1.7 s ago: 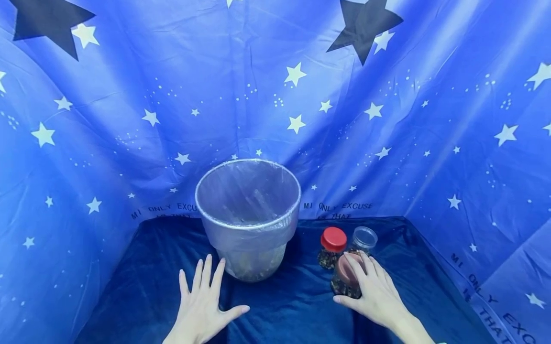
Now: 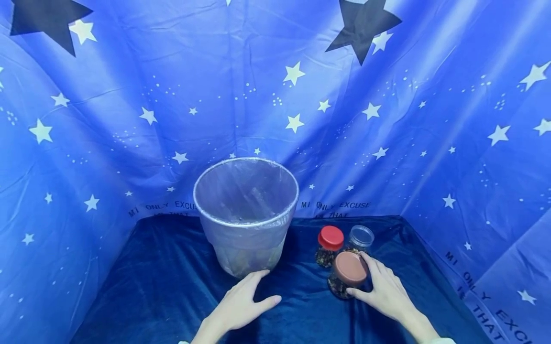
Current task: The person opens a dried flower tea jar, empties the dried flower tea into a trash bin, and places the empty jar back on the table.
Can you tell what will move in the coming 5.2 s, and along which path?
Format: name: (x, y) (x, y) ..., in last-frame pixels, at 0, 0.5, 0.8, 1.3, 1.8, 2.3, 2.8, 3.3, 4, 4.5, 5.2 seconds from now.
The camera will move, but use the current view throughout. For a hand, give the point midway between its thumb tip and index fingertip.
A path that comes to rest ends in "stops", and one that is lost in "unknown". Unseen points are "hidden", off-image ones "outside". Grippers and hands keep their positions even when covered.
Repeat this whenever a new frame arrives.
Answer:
clear jar of dried flower tea: (343, 280) (343, 280) (343, 280) (343, 280) (343, 278) (340, 277) (331, 276) (325, 282) (317, 291) (314, 296) (313, 302)
pinkish-brown jar lid: (350, 267) (350, 267) (350, 267) (350, 267) (345, 267) (337, 267) (324, 269) (316, 276) (306, 284) (301, 290) (295, 296)
left hand: (281, 284) (291, 279) (294, 278) (295, 277) (298, 276) (299, 279) (303, 283) (309, 288) (313, 290) (315, 297) (310, 300)
right hand: (362, 272) (364, 274) (362, 277) (356, 277) (354, 280) (348, 278) (340, 278) (332, 284) (322, 292) (319, 296) (316, 301)

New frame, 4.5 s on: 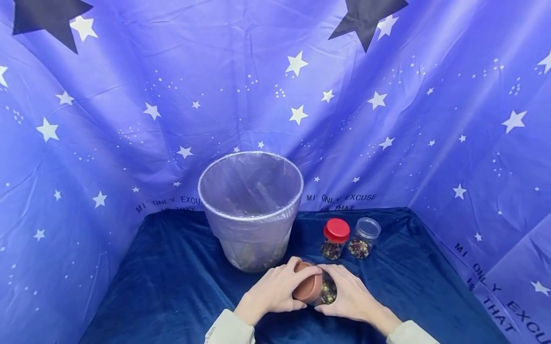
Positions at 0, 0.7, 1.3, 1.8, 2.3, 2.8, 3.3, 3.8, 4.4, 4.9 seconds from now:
left hand: (321, 289) (317, 292) (315, 282) (315, 277) (313, 282) (314, 287) (313, 290) (313, 283) (314, 279) (312, 285)

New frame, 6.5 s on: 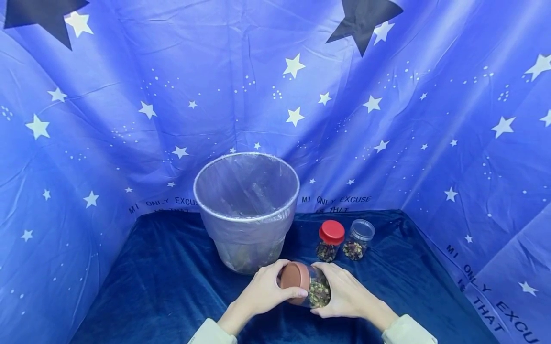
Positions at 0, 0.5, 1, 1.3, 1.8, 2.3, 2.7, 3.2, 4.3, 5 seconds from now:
left hand: (308, 280) (309, 271) (307, 287) (308, 283) (309, 277) (308, 277) (309, 272) (309, 285) (310, 271) (309, 267)

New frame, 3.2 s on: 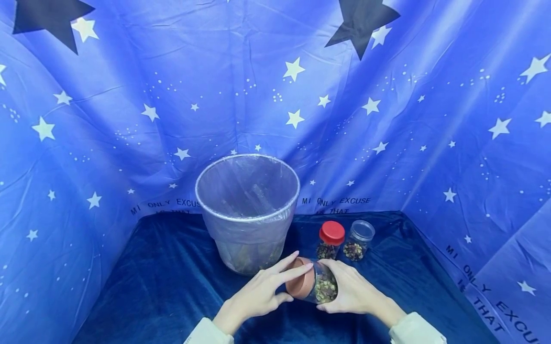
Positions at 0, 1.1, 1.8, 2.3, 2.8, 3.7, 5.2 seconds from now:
pinkish-brown jar lid: (300, 277) (299, 275) (296, 278) (297, 280) (299, 280) (293, 278) (271, 288)
left hand: (309, 285) (310, 270) (309, 266) (314, 276) (313, 281) (308, 280) (285, 291)
right hand: (324, 286) (323, 285) (322, 287) (323, 289) (325, 289) (331, 285) (337, 282)

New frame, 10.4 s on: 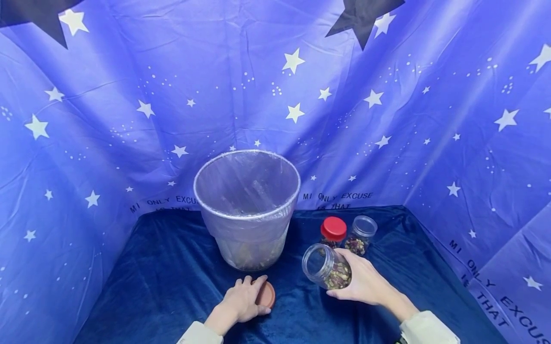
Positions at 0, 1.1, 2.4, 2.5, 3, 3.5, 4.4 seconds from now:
clear jar of dried flower tea: (327, 268) (331, 261) (332, 248) (332, 245) (330, 243) (330, 244) (330, 209)
left hand: (275, 294) (243, 276) (187, 211) (186, 204) (195, 177) (201, 174) (209, 174)
right hand: (337, 273) (340, 267) (340, 255) (340, 253) (339, 251) (339, 250) (338, 215)

